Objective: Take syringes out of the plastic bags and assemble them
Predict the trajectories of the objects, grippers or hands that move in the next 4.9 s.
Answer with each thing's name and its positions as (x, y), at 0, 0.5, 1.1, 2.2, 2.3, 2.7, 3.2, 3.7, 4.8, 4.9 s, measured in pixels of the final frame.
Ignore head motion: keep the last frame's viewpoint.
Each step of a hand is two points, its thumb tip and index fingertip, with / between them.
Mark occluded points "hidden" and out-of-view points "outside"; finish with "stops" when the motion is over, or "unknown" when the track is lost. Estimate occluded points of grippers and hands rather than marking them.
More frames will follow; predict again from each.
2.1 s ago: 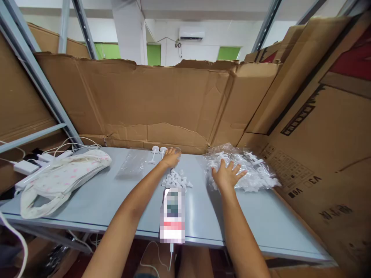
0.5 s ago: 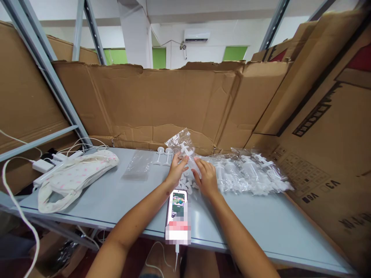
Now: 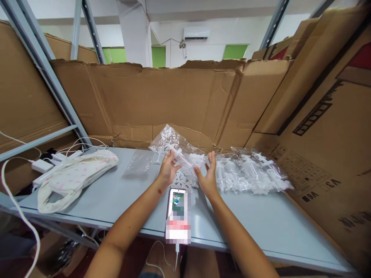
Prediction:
clear plastic bag: (177, 150) (179, 155) (182, 157) (192, 154) (194, 155) (196, 154) (198, 157) (201, 157) stops
clear syringe with white plunger: (182, 158) (183, 163) (184, 164) (191, 161) (192, 161) (193, 161) (196, 161) (199, 161) stops
left hand: (175, 150)/(176, 148) (172, 157)/(175, 153) (169, 158)/(167, 154) (177, 164)/(174, 156) (177, 165)/(175, 157) (179, 165)/(171, 153) (180, 168)/(176, 168) (182, 171)/(180, 165) (173, 163)/(175, 161) (171, 160)/(171, 161)
right hand: (196, 166)/(213, 152) (196, 167)/(198, 163) (197, 168)/(201, 156) (207, 162)/(207, 163) (204, 162)/(205, 163) (203, 164)/(203, 165) (206, 161)/(206, 163) (208, 160)/(208, 162) stops

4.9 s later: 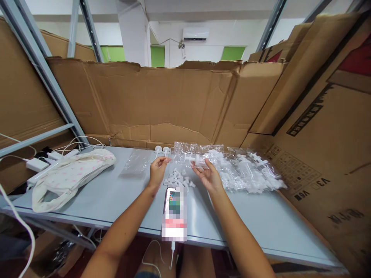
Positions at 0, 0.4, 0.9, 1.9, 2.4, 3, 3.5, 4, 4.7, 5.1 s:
clear plastic bag: (198, 156) (197, 157) (193, 157) (194, 157) (194, 157) (194, 157) (194, 156) (198, 155) (202, 150) (205, 152)
clear syringe with white plunger: (196, 160) (194, 160) (191, 163) (193, 161) (193, 161) (191, 163) (190, 164) (184, 158) (166, 148) (144, 165)
left hand: (168, 160)/(168, 160) (171, 164)/(169, 157) (167, 163)/(167, 166) (165, 161)/(164, 164) (165, 161)/(163, 162) (169, 165)/(172, 162) (175, 168)/(176, 161) (163, 155)/(164, 152) (140, 150)/(139, 147) (118, 170)/(117, 168)
right hand: (206, 160)/(205, 161) (202, 161)/(203, 161) (199, 163)/(201, 160) (209, 160)/(207, 159) (208, 160)/(205, 160) (203, 162)/(203, 162) (200, 164)/(203, 164) (208, 162)/(210, 162) (213, 160)/(213, 153) (214, 159)/(215, 151)

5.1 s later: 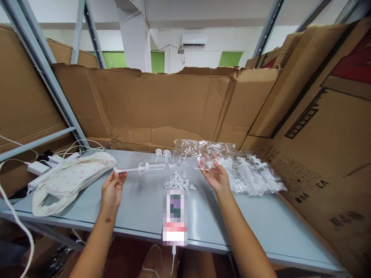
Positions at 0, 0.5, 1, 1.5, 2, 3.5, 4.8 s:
clear plastic bag: (205, 154) (204, 153) (203, 155) (201, 156) (204, 155) (198, 157) (198, 159)
clear syringe with white plunger: (145, 168) (137, 178) (145, 183) stops
small white nozzle tips: (209, 164) (209, 165) (208, 165) (206, 166) (207, 166) (200, 167) (194, 171)
left hand: (119, 173)/(118, 171) (115, 187)/(115, 185) (128, 196)/(127, 191) (146, 183)/(145, 175) (165, 145)/(173, 146) (173, 155)/(183, 154) (186, 177)/(191, 169)
right hand: (214, 162)/(215, 154) (214, 162)/(215, 153) (213, 162)/(214, 154) (211, 163)/(211, 154) (211, 163)/(211, 154) (206, 164)/(205, 154) (200, 166)/(202, 157)

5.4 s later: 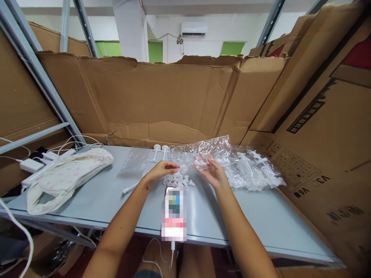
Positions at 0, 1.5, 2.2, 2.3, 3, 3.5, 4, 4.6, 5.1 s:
clear plastic bag: (204, 153) (207, 152) (203, 151) (203, 150) (208, 149) stops
small white nozzle tips: (201, 163) (204, 164) (183, 172) (183, 172) (182, 179) (182, 180) (183, 176) (183, 179) (182, 179)
left hand: (178, 172)/(180, 168) (177, 166)/(177, 164) (181, 168)/(182, 167) (180, 168)/(182, 167) (176, 176)/(182, 175) (180, 168)/(181, 161) (185, 174)/(181, 173) (179, 178)/(184, 176) (180, 166)/(181, 160)

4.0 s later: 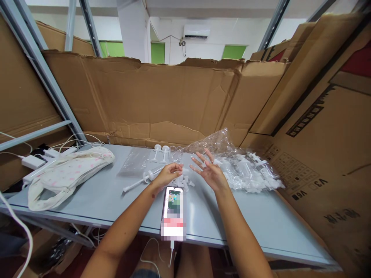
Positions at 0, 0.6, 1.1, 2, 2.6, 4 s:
clear plastic bag: (209, 148) (211, 148) (210, 148) (209, 146) (209, 144) (193, 159)
left hand: (185, 174)/(181, 172) (180, 178)/(184, 176) (181, 166)/(182, 160) (178, 166)/(177, 166) (179, 169)/(179, 168) (165, 154)/(174, 155)
right hand: (207, 161)/(207, 150) (212, 158)/(212, 150) (210, 159)/(210, 151) (207, 161)/(204, 150) (210, 158)/(205, 150) (203, 160)/(196, 158)

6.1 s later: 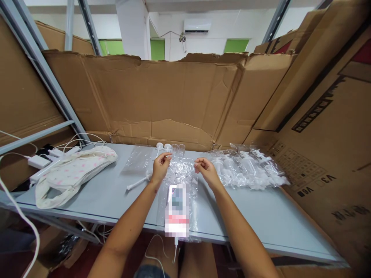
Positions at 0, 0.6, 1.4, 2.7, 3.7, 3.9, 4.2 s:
clear plastic bag: (179, 197) (181, 195) (188, 179) (193, 158) (195, 144) (187, 145) (185, 152)
left hand: (171, 157)/(172, 156) (173, 157)/(172, 153) (179, 163)/(176, 163) (181, 167)/(180, 168) (180, 165)/(181, 163) (179, 160)/(180, 160) (178, 159)/(180, 159)
right hand: (196, 163)/(196, 163) (198, 162)/(199, 163) (201, 159)/(202, 161) (203, 160)/(202, 160) (203, 158)/(202, 154) (202, 161)/(205, 147) (198, 161)/(195, 161)

